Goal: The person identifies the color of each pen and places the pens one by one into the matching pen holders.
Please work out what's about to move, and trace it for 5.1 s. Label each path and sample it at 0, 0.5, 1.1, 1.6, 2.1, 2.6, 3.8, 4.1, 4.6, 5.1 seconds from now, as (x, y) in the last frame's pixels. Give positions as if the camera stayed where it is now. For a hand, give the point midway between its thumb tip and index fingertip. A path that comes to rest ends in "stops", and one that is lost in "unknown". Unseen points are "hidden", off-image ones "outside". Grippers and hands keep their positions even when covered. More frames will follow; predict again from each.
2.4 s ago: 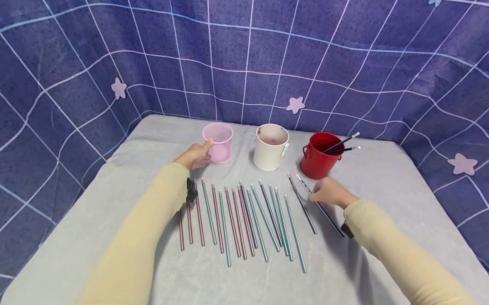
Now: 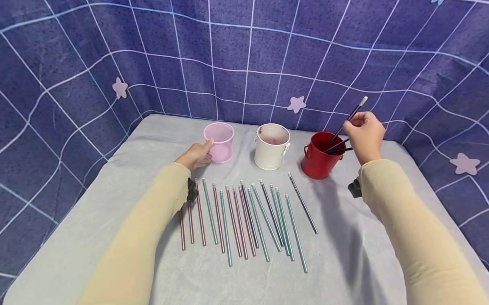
dark pencil with white eraser: (345, 124) (342, 136) (338, 141) (341, 142) (341, 145) (343, 148) stops
right hand: (344, 122) (338, 136) (335, 142) (335, 147) (339, 152) (338, 156) (293, 193) (295, 195) (295, 199) (292, 195)

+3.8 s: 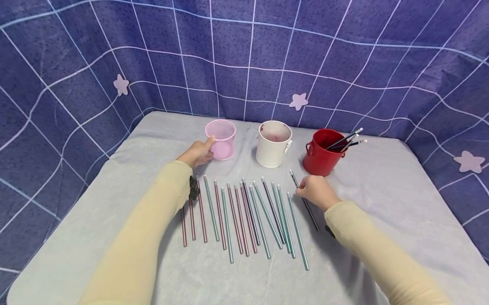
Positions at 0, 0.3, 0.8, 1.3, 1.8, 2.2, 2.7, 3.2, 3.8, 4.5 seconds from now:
dark pencil with white eraser: (304, 201) (304, 200) (303, 200) (303, 197) (307, 190) (305, 182) (313, 166) (327, 139) (347, 120) (353, 114)
right hand: (294, 191) (297, 193) (296, 197) (294, 193) (297, 184) (299, 178) (308, 166) (322, 140) (340, 122) (346, 116)

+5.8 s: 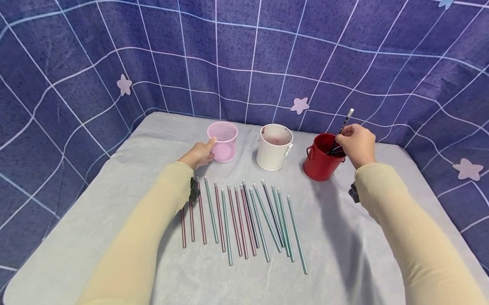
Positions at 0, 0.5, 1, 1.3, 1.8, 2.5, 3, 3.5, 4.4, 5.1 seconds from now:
dark pencil with white eraser: (341, 131) (332, 137) (327, 142) (325, 143) (324, 143) (321, 142) (326, 137) stops
right hand: (336, 135) (326, 142) (322, 146) (320, 147) (319, 148) (319, 147) (319, 148) (301, 162) (266, 194) (264, 199)

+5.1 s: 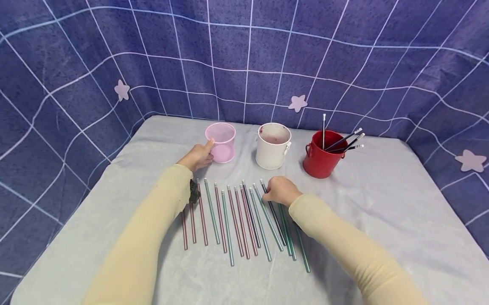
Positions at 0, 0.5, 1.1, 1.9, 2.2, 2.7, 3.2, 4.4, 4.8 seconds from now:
dark pencil with white eraser: (274, 213) (273, 213) (277, 199) (286, 175) (288, 153) (295, 121) (322, 106) (361, 104) (357, 116)
right hand: (263, 199) (264, 198) (265, 187) (275, 160) (280, 141) (291, 112) (322, 99) (362, 97) (357, 111)

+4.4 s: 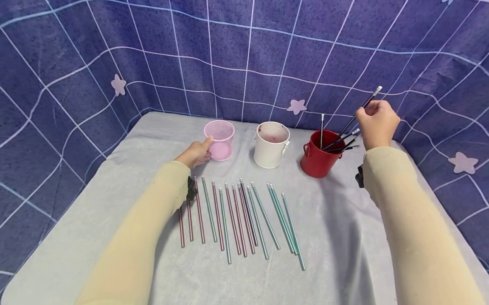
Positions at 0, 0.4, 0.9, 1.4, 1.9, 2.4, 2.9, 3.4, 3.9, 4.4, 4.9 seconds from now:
dark pencil with white eraser: (356, 117) (350, 129) (340, 145) (338, 143) (337, 143) (337, 141) (317, 141) stops
right hand: (360, 108) (354, 122) (347, 138) (341, 143) (340, 143) (346, 131) (332, 120) (292, 138) (258, 162) (237, 198) (236, 214)

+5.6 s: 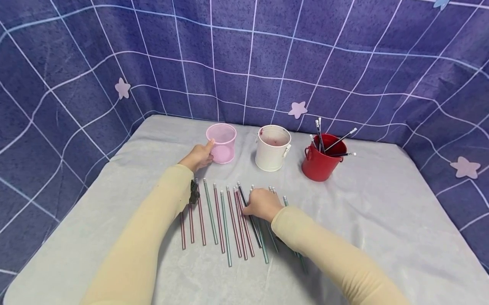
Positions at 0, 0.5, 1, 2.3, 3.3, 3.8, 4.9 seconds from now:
dark pencil with white eraser: (249, 215) (252, 196) (254, 189) (282, 135) (342, 112) (368, 121) (359, 141)
right hand: (244, 211) (249, 197) (249, 190) (275, 141) (338, 113) (370, 116) (351, 144)

